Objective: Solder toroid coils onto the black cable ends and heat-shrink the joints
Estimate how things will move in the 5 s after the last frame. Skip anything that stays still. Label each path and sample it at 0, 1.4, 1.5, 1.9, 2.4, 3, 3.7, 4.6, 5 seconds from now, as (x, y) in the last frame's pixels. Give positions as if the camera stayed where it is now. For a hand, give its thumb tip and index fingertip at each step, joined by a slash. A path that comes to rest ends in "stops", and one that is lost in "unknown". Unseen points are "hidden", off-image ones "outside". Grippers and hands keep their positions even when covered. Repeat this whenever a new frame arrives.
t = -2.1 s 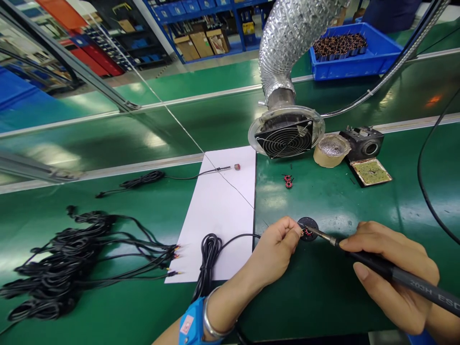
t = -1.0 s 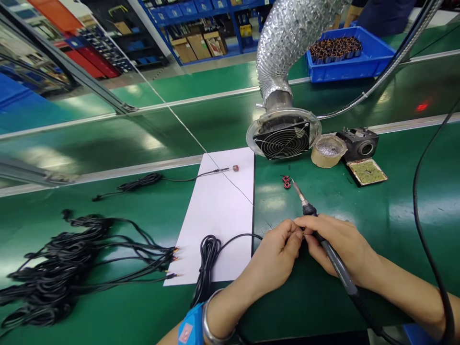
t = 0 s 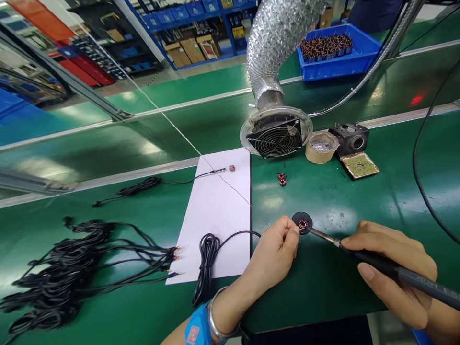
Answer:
soldering iron: (388, 267) (387, 267) (386, 263) (338, 231) (322, 235) (325, 234) (382, 240) (377, 242) (375, 243)
left hand: (295, 228)/(295, 240) (297, 228)/(295, 242) (297, 227)/(295, 241) (294, 223)/(294, 237) (298, 225)/(296, 244) (300, 223)/(298, 238) (302, 222)/(298, 231) stops
right hand: (363, 264)/(344, 249) (361, 262)/(342, 244) (360, 257)/(343, 238) (317, 226)/(305, 224) (308, 228)/(293, 227) (310, 230)/(295, 219) (355, 234)/(340, 214) (351, 236)/(339, 232) (351, 240)/(337, 233)

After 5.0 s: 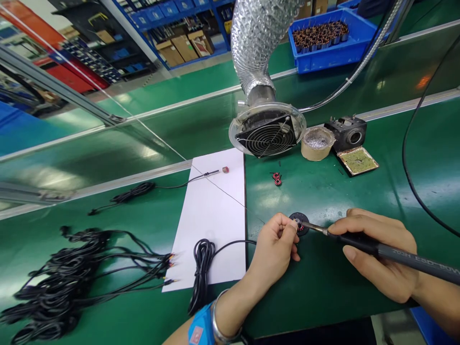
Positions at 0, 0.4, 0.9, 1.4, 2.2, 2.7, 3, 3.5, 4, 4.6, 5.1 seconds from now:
soldering iron: (374, 247) (377, 249) (378, 245) (355, 183) (334, 222) (338, 223) (333, 227) (335, 222) (332, 224) (332, 225) (339, 223)
copper toroid coil: (299, 226) (299, 226) (299, 226) (299, 226) (319, 234) (326, 228) (325, 229) (325, 229) (325, 232) (325, 235) (327, 232)
left hand: (300, 220)/(294, 233) (300, 221)/(294, 234) (299, 223)/(294, 234) (303, 242)/(294, 231) (300, 241)/(300, 241) (303, 243)/(309, 241) (301, 243)/(307, 243) (303, 245)/(308, 242) (302, 244)/(306, 242) (301, 243)/(304, 248) (302, 245)/(306, 245)
right hand: (348, 243)/(333, 237) (352, 245)/(336, 237) (353, 239)/(339, 231) (338, 175)/(331, 162) (313, 241)/(308, 217) (313, 232)/(310, 221) (312, 237)/(303, 224) (314, 238)/(305, 219) (314, 240)/(303, 222) (312, 247)/(302, 223) (312, 238)/(305, 217)

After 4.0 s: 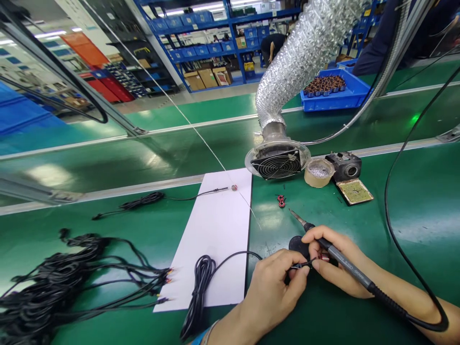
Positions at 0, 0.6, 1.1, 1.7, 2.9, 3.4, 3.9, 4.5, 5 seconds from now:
soldering iron: (331, 249) (331, 250) (337, 249) (344, 261) hidden (232, 197) (237, 200) (233, 202) (239, 208)
bundled black cable: (201, 285) (201, 285) (201, 286) (199, 286) (147, 266) (146, 201) (142, 204) (138, 208) (135, 210)
copper toroid coil: (324, 257) (325, 260) (326, 256) (326, 264) hidden hidden hidden hidden (230, 201)
left hand: (302, 268)/(306, 267) (301, 267)/(304, 273) (302, 268)/(306, 269) (304, 270)/(310, 270) (89, 304)/(104, 282) (128, 206)/(135, 199) (132, 213)/(144, 207) (210, 201)/(216, 203) (203, 202)/(208, 202)
right hand: (314, 265)/(304, 245) (312, 272)/(303, 246) (313, 262)/(307, 240) (320, 272)/(314, 260) unknown

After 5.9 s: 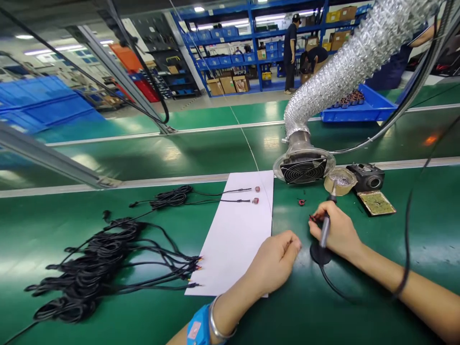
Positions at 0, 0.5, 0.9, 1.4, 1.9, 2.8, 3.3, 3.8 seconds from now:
soldering iron: (327, 220) (342, 255) (339, 251) (351, 249) (330, 258) (347, 257) (355, 259) (337, 254)
copper toroid coil: (313, 218) (322, 249) (320, 250) (321, 251) (321, 252) (323, 254) (323, 251) hidden
left hand: (299, 243)/(302, 254) (309, 268)/(315, 254) (312, 268)/(319, 249) (313, 252)/(313, 258) (310, 250)/(312, 260) (319, 256)/(318, 267) (321, 260)/(318, 273) (310, 250)/(316, 255)
right hand: (313, 223)/(318, 219) (329, 256)/(326, 250) (324, 255)/(324, 250) (332, 250)/(331, 245) (330, 251)/(312, 248) (335, 256)/(325, 250) (340, 255)/(330, 252) (328, 251)/(315, 247)

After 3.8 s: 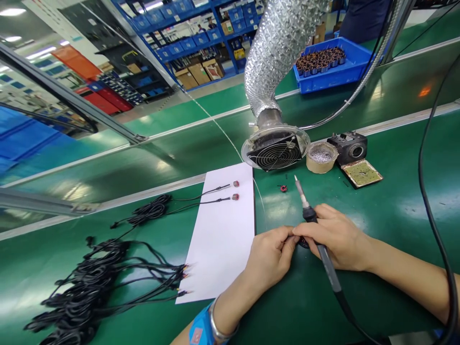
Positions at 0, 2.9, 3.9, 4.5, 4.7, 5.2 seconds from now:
soldering iron: (318, 238) (323, 249) (332, 243) (331, 242) (333, 245) (329, 258)
bundled black cable: hidden (160, 267) (180, 261) (179, 260) (179, 261) (185, 262)
left hand: (294, 237)/(301, 240) (228, 279)/(233, 282) (298, 240)/(296, 264) (302, 249)/(297, 263) (301, 260)/(301, 265) (298, 251)/(300, 258)
right hand: (308, 236)/(294, 235) (307, 261)/(297, 244) (309, 247)/(304, 235) (309, 253)/(302, 240) (312, 255)/(303, 242) (304, 250)/(304, 256)

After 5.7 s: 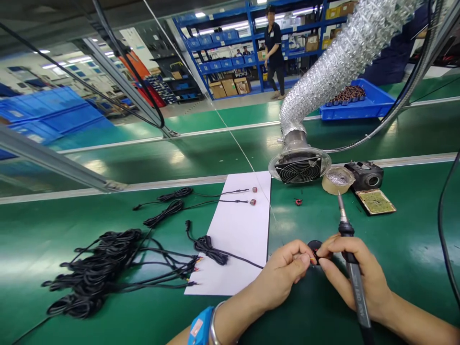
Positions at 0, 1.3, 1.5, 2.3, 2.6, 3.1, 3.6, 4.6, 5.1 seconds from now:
soldering iron: (352, 263) (342, 269) (341, 267) (379, 274) (377, 274) (376, 287) (379, 288) (373, 281) (376, 288)
left hand: (314, 252)/(312, 265) (316, 254)/(310, 268) (312, 250)/(307, 266) (304, 248)/(304, 261) (304, 247)/(302, 263) (306, 247)/(304, 264) (306, 247)/(304, 264) (303, 242)/(307, 260) (303, 242)/(306, 260)
right hand: (324, 261)/(327, 254) (324, 261)/(313, 257) (325, 257)/(308, 253) (354, 269)/(342, 262) (353, 272)/(341, 263) (355, 281)/(337, 269) (358, 283)/(339, 269) (353, 275)/(337, 255) (354, 281)/(336, 267)

